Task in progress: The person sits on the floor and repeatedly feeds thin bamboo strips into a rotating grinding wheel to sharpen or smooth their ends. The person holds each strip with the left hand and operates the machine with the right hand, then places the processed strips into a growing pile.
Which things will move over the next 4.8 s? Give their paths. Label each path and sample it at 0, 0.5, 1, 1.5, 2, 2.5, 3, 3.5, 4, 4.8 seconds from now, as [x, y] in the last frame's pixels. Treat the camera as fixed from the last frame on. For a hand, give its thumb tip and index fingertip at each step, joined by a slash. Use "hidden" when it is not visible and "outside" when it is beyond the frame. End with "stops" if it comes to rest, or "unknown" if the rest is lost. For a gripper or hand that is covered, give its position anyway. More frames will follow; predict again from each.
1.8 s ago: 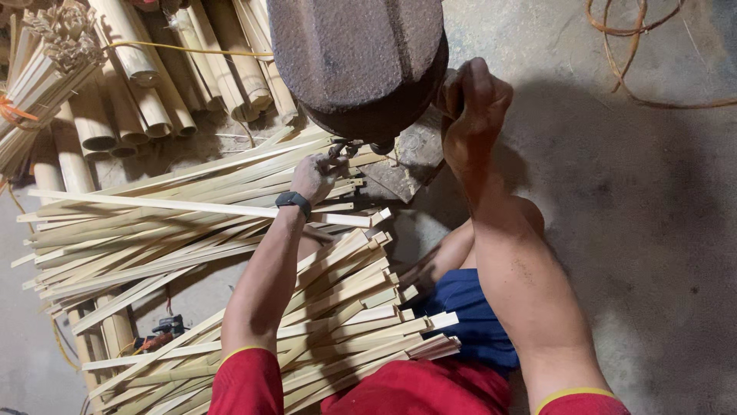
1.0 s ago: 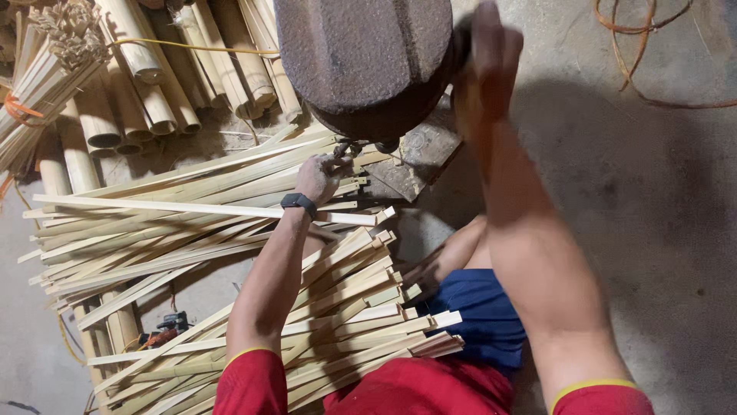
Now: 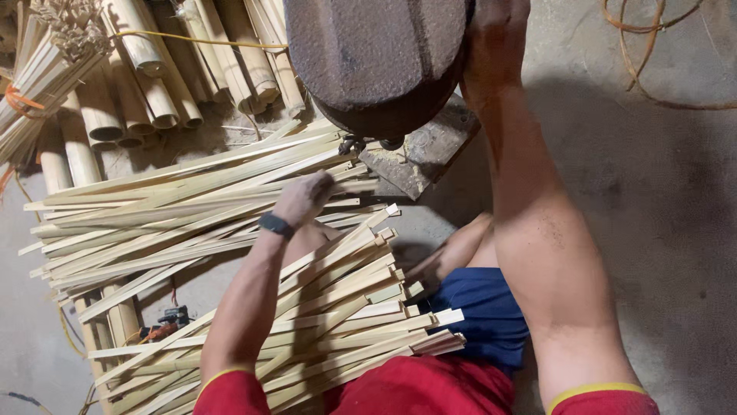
machine lever handle: [473, 12] [466, 20] [476, 65] [472, 97] [471, 118] [468, 4] [475, 13] [462, 17] [464, 19] [478, 99]
thin bamboo strip: [207, 207] [218, 190] [215, 189] [214, 194] [213, 194] [210, 199] [176, 188] stops
thin bamboo strip: [210, 317] [210, 317] [210, 317] [210, 317] [210, 317] [210, 317] [263, 284] [232, 268] [219, 203] [217, 207]
thin bamboo strip: [274, 325] [274, 325] [274, 325] [274, 325] [274, 325] [274, 325] [274, 325] [214, 305] [208, 252] [208, 252]
left hand: [337, 189]/[334, 186] [360, 167]/[358, 158] [361, 162]/[350, 157] [360, 161]/[351, 155] [358, 162]/[351, 155] [354, 169]/[350, 160] [328, 262]/[325, 249] [338, 199]/[342, 195] [351, 169]/[340, 172] [356, 169]/[350, 166]
right hand: [474, 10]/[457, 2] [462, 12]/outside [512, 44]/[476, 78] [504, 68]/[475, 105] [496, 93]/[470, 108] outside outside [460, 11]/outside [464, 20]/outside [515, 73]/[486, 106]

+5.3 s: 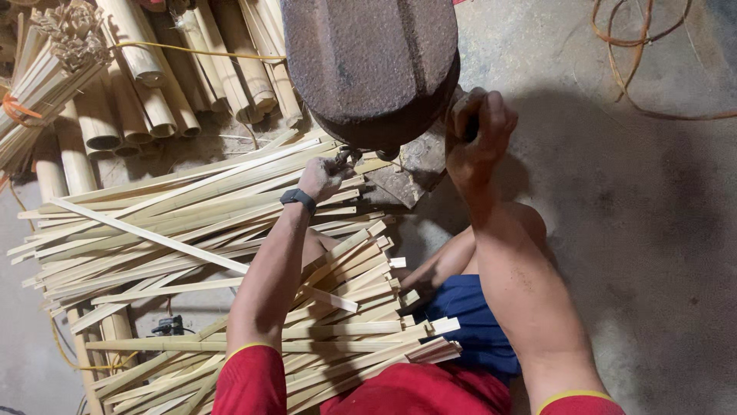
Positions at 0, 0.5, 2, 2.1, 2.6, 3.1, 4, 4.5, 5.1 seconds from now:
machine lever handle: [466, 124] [463, 77] [458, 14] [457, 15] [460, 25] [467, 104] [465, 119] [464, 100] [470, 23]
thin bamboo strip: [210, 211] [210, 213] [191, 201] [191, 201] hidden hidden hidden hidden hidden
thin bamboo strip: [204, 255] [204, 255] [195, 199] [200, 203] [203, 210] [208, 214] [205, 214] [207, 217] [195, 221]
left hand: [350, 173]/[344, 172] [349, 176]/[342, 174] [340, 184]/[340, 170] [343, 178]/[339, 170] [348, 175]/[343, 170] [353, 175]/[349, 168] [359, 168]/[355, 165] [358, 171]/[356, 167] [289, 220]/[281, 214]
right hand: [490, 98]/[466, 119] [483, 52]/[456, 74] outside outside outside/[453, 27] [505, 74]/[469, 105] [495, 89]/[472, 117] [463, 65]/[449, 82] [505, 5]/[462, 26]

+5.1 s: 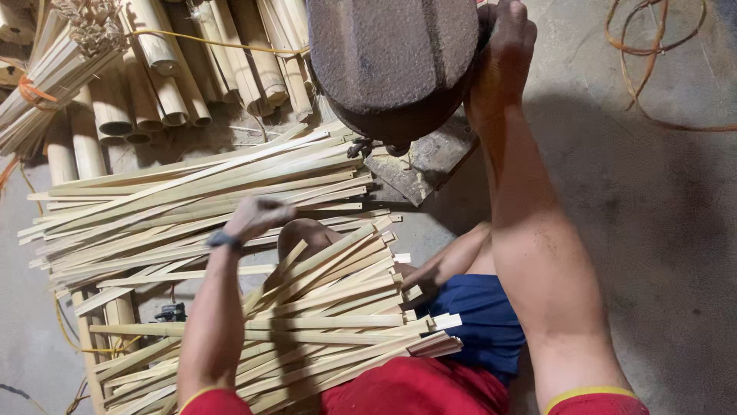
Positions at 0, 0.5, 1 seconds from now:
machine lever handle: [485, 23] [475, 38] [477, 43]
thin bamboo strip: [249, 303] [219, 271] [220, 194]
left hand: [294, 214]/[285, 208] [305, 209]/[303, 200] [355, 170]/[353, 165]
right hand: [521, 6]/[476, 26] [512, 18]/[465, 53] [515, 17]/[465, 55]

